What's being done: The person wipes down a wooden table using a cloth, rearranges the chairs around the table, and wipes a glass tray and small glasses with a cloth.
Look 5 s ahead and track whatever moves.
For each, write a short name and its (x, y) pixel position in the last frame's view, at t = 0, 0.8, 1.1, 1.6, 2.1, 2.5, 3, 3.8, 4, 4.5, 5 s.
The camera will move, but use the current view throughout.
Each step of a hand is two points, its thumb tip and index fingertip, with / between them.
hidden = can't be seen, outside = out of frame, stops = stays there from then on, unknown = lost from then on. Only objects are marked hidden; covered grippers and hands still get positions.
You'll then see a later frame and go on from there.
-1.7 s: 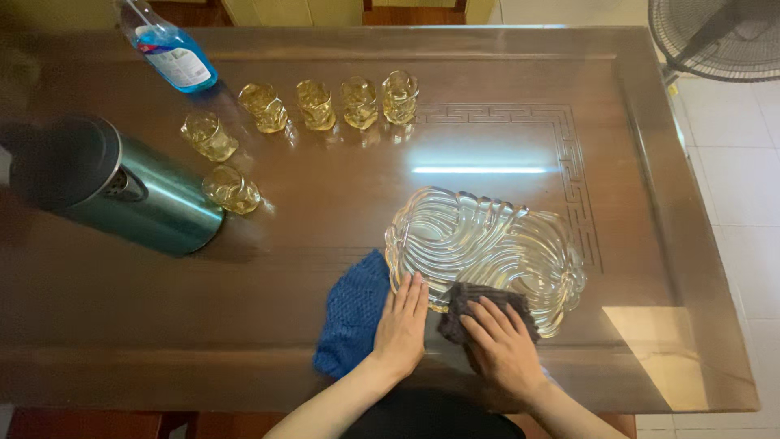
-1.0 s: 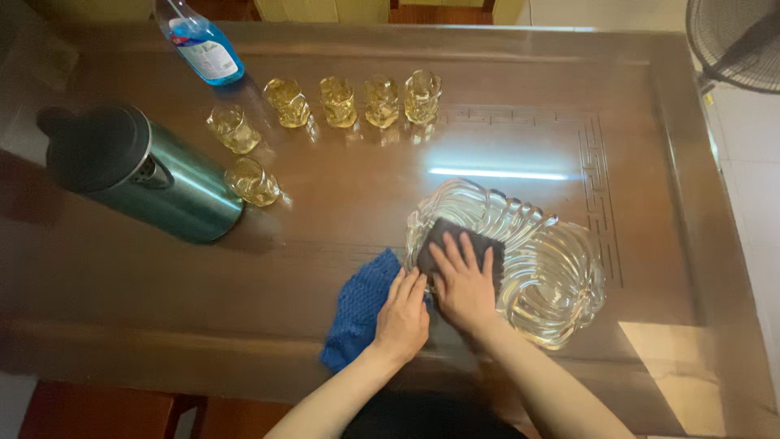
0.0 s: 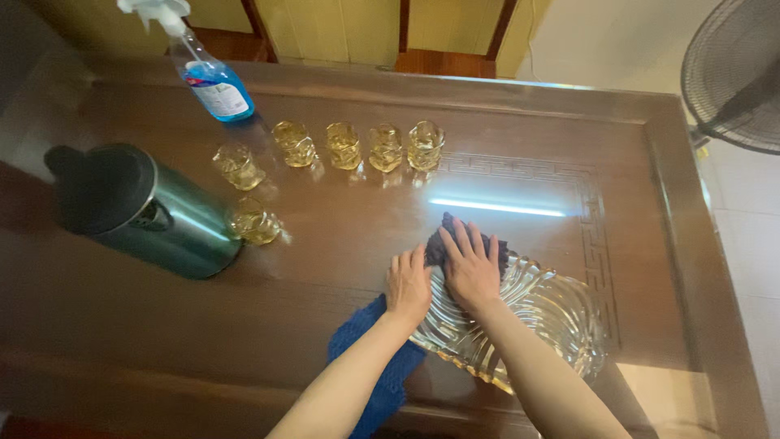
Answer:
dark brown cloth: (466, 249) (535, 316) (512, 322) (524, 329) (487, 313) (476, 327) (483, 344) (489, 363) (485, 366) (414, 317) (327, 251)
left hand: (424, 273)/(422, 247) (426, 282)/(432, 251) (463, 316)/(473, 290) (456, 348)/(466, 316) (442, 340)/(451, 314) (441, 346)/(450, 320) (444, 348)/(448, 335) (451, 353)/(450, 347) (457, 360)/(464, 350) (363, 298)/(362, 278) (296, 243)/(272, 221)
right hand: (451, 261)/(450, 227) (509, 322)/(523, 295) (493, 331)/(503, 301) (505, 334)/(508, 303) (477, 323)/(475, 295) (460, 343)/(451, 315) (471, 364)/(474, 337) (491, 383)/(479, 353) (489, 385)/(475, 354) (420, 312)/(415, 292) (330, 254)/(328, 225)

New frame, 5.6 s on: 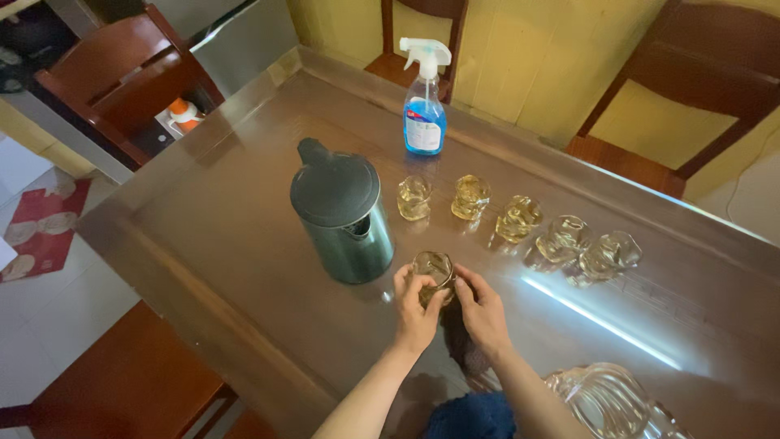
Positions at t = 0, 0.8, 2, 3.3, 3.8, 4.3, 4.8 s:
dark brown cloth: (463, 335) (449, 358) outside outside outside outside outside
small amber glass: (433, 276) (425, 340) (499, 434) outside outside outside outside
left hand: (442, 293)/(432, 286) (405, 319)/(413, 300) (486, 389)/(500, 364) outside/(524, 405) outside/(532, 409) outside/(532, 422) outside/(532, 417)
right hand: (459, 282)/(456, 267) (442, 352)/(457, 324) outside/(528, 430) outside outside outside outside

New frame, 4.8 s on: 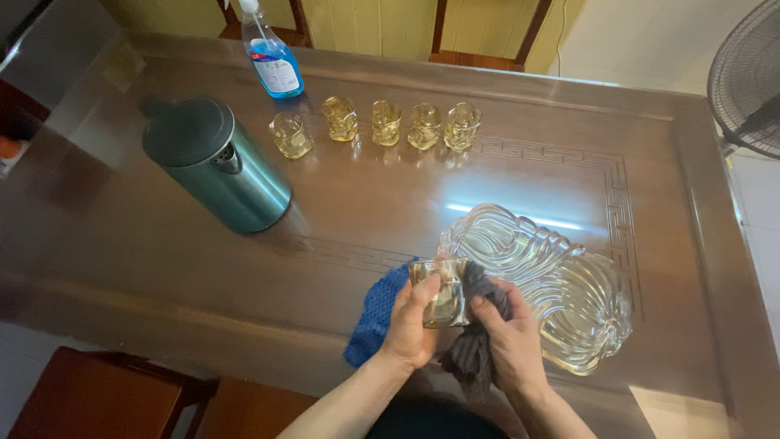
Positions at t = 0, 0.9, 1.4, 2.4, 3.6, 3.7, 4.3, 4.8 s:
dark brown cloth: (478, 323) (481, 313) (478, 335) (499, 304) (439, 352) stops
small amber glass: (441, 293) (442, 295) (444, 292) (467, 297) (427, 283) (429, 282) (507, 238) (499, 234)
left hand: (434, 279)/(447, 259) (454, 302)/(442, 265) (432, 290)/(451, 255) (446, 309)/(456, 251) (449, 313)/(403, 261) (448, 308)/(405, 266) (503, 261)/(497, 245) (499, 259)/(505, 246)
right hand: (479, 298)/(482, 284) (473, 301)/(479, 280) (482, 312)/(484, 292) (506, 289)/(500, 268) (444, 326)/(458, 283) (441, 339)/(461, 270) (504, 258)/(518, 215) (504, 254)/(492, 206)

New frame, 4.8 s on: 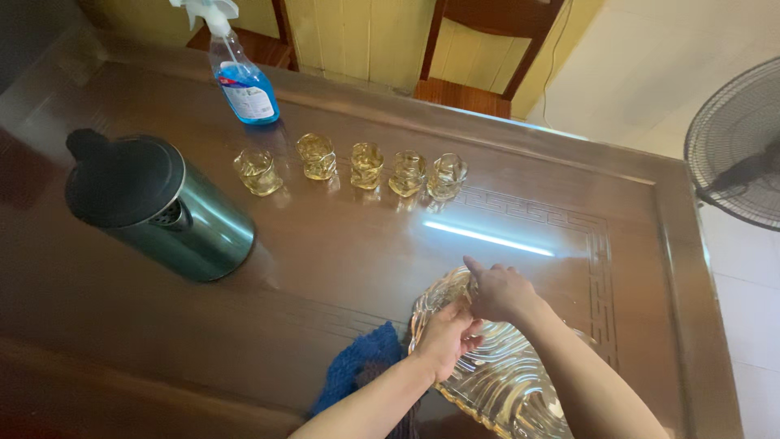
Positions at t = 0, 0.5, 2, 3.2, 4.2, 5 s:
dark brown cloth: (378, 377) hidden (387, 422) (417, 369) (409, 393) (422, 407)
small amber glass: (446, 177) (446, 177) (335, 366) (363, 403) (372, 398) (377, 392)
left hand: (470, 315)/(477, 300) (469, 283)/(459, 261) (334, 361)/(348, 331) (365, 384)/(376, 334) (366, 356)/(389, 323) (371, 355)/(394, 320)
right hand: (475, 312)/(467, 256) (478, 282)/(474, 229) (385, 411)/(381, 374) (416, 375)/(423, 343) (403, 409)/(408, 389) (417, 402)/(423, 377)

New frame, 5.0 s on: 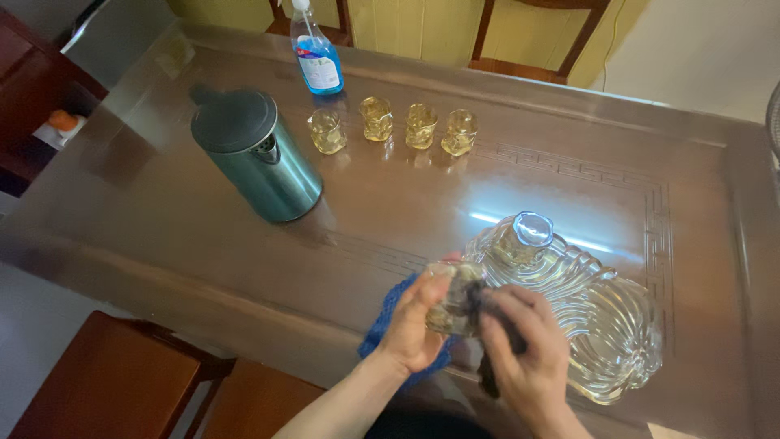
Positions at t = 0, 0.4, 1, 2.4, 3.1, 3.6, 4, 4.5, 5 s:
dark brown cloth: (490, 323) (471, 333) (482, 312) (495, 307) (475, 326) (476, 317) (479, 303) (477, 297) (475, 297)
small amber glass: (452, 299) (442, 295) (453, 299) (457, 301) (445, 292) (443, 286) (454, 277) (450, 278) (446, 277)
left hand: (441, 279)/(458, 257) (425, 276)/(451, 257) (435, 272)/(456, 267) (450, 288)/(466, 263) (439, 287)/(448, 258) (418, 270)/(445, 257) (434, 276)/(446, 252) (431, 276)/(439, 246) (429, 275)/(437, 247)
right hand: (486, 317)/(492, 293) (468, 343)/(471, 319) (474, 324)/(479, 297) (486, 304)/(498, 278) (469, 338)/(475, 312) (470, 333)/(481, 299) (468, 320)/(477, 287) (466, 311)/(473, 285) (464, 310)/(469, 283)

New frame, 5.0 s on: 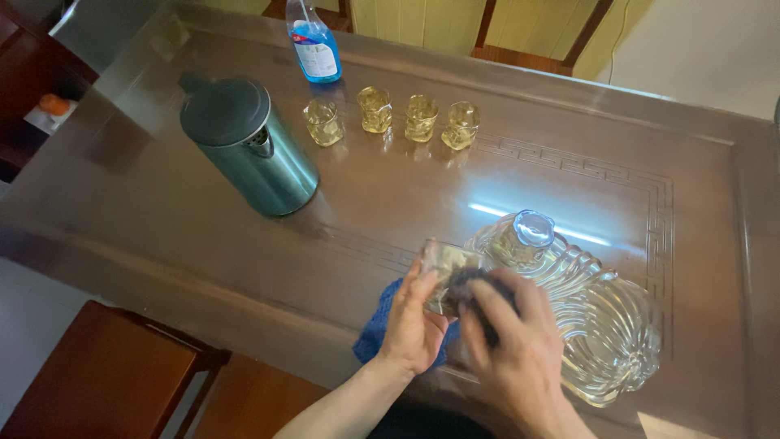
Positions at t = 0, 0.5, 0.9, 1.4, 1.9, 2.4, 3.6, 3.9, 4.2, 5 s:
dark brown cloth: (478, 299) (502, 303) (493, 309) (476, 314) (469, 318) (499, 313) (488, 322) (482, 341) (441, 354) (441, 354)
small amber glass: (448, 276) (460, 287) (460, 279) (454, 274) (438, 275) (448, 292) (435, 297) (426, 285) (417, 275) (495, 288)
left hand: (430, 274)/(440, 244) (431, 280)/(462, 259) (442, 283)/(456, 252) (429, 280)/(456, 254) (416, 275)/(454, 261) (420, 293)/(458, 255) (430, 302)/(437, 262) (423, 293)/(420, 257) (426, 276)/(407, 253) (500, 312)/(496, 260)
right hand: (466, 312)/(472, 285) (497, 300)/(510, 273) (482, 313)/(493, 285) (471, 329)/(478, 298) (465, 331)/(470, 302) (492, 316)/(504, 291) (482, 309)/(493, 297) (480, 322)/(485, 309) (443, 327)/(462, 284) (496, 317)/(513, 291)

